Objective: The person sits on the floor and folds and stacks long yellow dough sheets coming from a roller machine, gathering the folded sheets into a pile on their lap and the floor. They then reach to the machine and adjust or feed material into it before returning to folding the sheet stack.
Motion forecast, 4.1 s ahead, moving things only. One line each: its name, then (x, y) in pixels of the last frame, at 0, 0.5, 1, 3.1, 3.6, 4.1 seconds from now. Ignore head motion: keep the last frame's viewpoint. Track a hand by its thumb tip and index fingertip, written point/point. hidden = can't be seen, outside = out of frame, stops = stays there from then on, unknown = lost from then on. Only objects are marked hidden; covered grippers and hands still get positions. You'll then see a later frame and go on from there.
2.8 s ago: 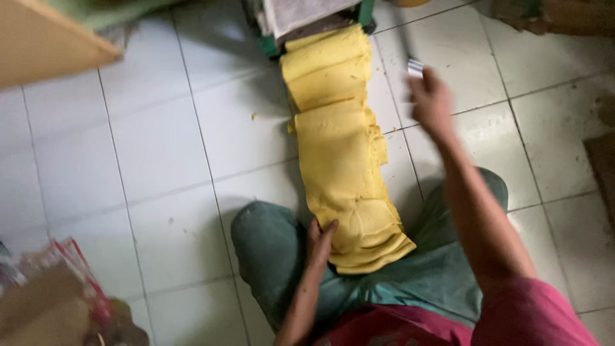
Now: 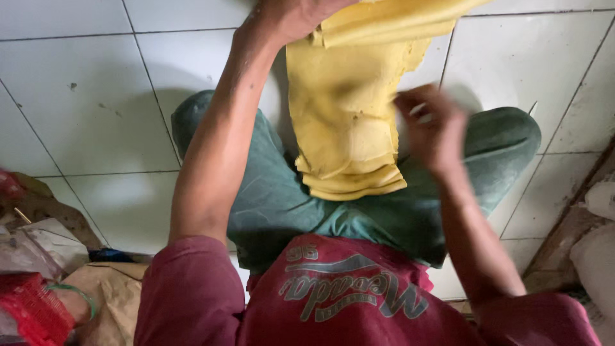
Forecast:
long yellow dough sheet: hidden (349, 85) (354, 81) (347, 88) (367, 76) (374, 48)
right hand: (402, 103)/(405, 96) (358, 123)/(361, 118) (536, 139)/(529, 145) (479, 66)/(484, 47) (378, 153)/(363, 135) (370, 142)/(361, 121)

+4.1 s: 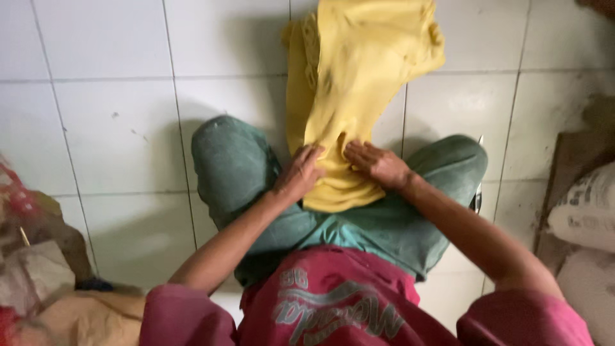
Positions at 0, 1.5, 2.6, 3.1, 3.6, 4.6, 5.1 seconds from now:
long yellow dough sheet: (354, 96) (347, 95) (354, 99) (357, 97) (352, 99) (368, 33) (364, 63)
left hand: (320, 169)/(324, 156) outside outside outside outside outside (338, 13)/outside
right hand: (356, 170)/(347, 151) (353, 27)/(362, 13) (360, 35)/(362, 21) (362, 38)/(365, 25) (351, 54)/(363, 39) outside (341, 47)/(335, 18)

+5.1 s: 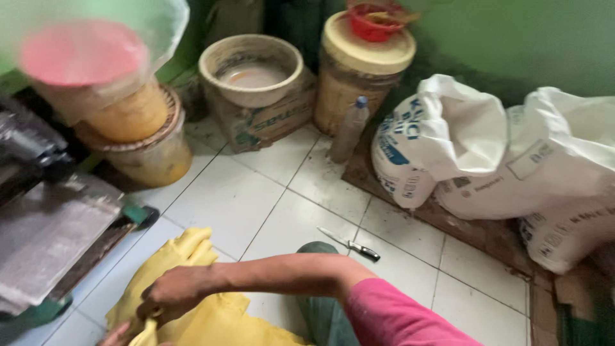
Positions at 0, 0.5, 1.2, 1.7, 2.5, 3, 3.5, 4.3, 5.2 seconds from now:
long yellow dough sheet: (197, 303) (203, 305) (248, 320) (249, 310) (248, 319) (249, 324) (246, 316) (206, 317) (199, 322)
left hand: (150, 302)/(141, 292) (262, 342)/(255, 320) outside outside outside outside outside outside (106, 338)/(89, 338)
right hand: (157, 333)/(135, 327) outside outside outside (294, 345)/(282, 322) (276, 285)/(232, 276) (253, 285)/(205, 284) (161, 308)/(128, 305) (159, 304)/(154, 297)

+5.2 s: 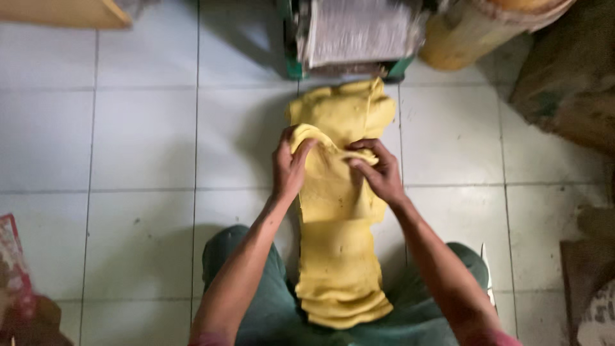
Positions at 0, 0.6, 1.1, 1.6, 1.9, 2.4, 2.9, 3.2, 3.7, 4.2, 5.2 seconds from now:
long yellow dough sheet: (341, 192) (351, 153) (346, 150) (341, 147) (339, 147) (340, 151) (366, 164) (375, 171) (349, 181) (295, 160) (327, 194)
right hand: (352, 160)/(353, 150) outside unknown

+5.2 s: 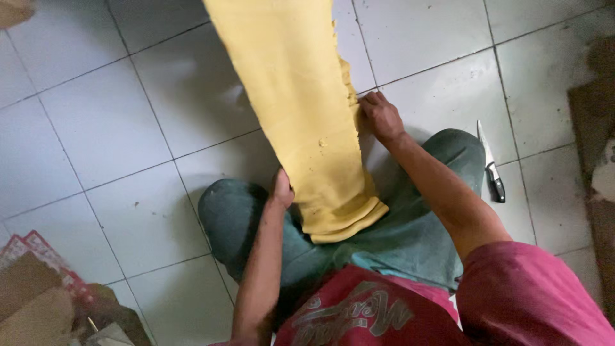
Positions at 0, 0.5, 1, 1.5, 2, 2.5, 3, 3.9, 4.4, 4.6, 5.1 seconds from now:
long yellow dough sheet: (307, 120) (324, 112) (323, 110) (323, 94) (322, 85) (317, 86) (321, 84) (324, 74) (363, 79) (329, 74) (332, 61)
left hand: (289, 157)/(304, 153) (289, 142)/(307, 136) (311, 146)/(322, 130) (332, 155)/(344, 134) (328, 155)/(341, 133) (331, 146)/(335, 118) (270, 99)/(269, 104) (293, 91)/(279, 95) (309, 138)/(310, 152) (272, 109)/(257, 112) (223, 5)/(242, 25)
right hand: (364, 113)/(359, 105) (373, 120)/(368, 116) (359, 115)/(360, 106) (392, 88)/(391, 88) (355, 64)/(349, 61) (363, 56)/(358, 46) (355, 56)/(354, 59) (345, 93)/(345, 73) (385, 142)/(382, 136) (386, 90)/(384, 84) (326, 15)/(322, 7)

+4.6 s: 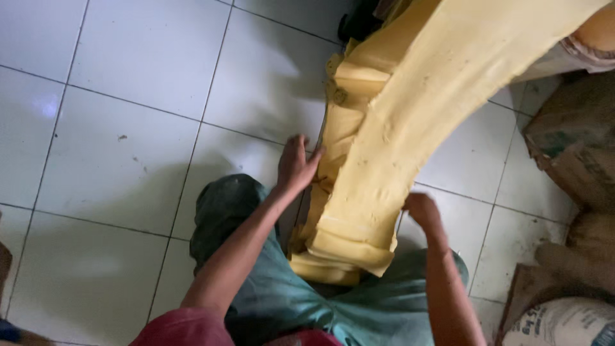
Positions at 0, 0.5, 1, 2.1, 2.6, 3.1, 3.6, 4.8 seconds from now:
long yellow dough sheet: (384, 149) (402, 148) (406, 137) (404, 129) (407, 128) (408, 122) (405, 122) (403, 125)
left hand: (326, 145)/(309, 136) (350, 43)/(343, 64) (367, 110)/(372, 115) (361, 126)/(370, 128) (361, 154)/(363, 139) (374, 144)/(363, 116) (361, 191)/(339, 156) (347, 238)/(350, 214)
right hand: (408, 187)/(405, 180) (412, 108)/(408, 99) (409, 145)/(405, 138) (422, 162)/(425, 147) (450, 162)/(420, 148) (417, 158)/(429, 140) (358, 214)/(364, 197) (402, 198)/(414, 182)

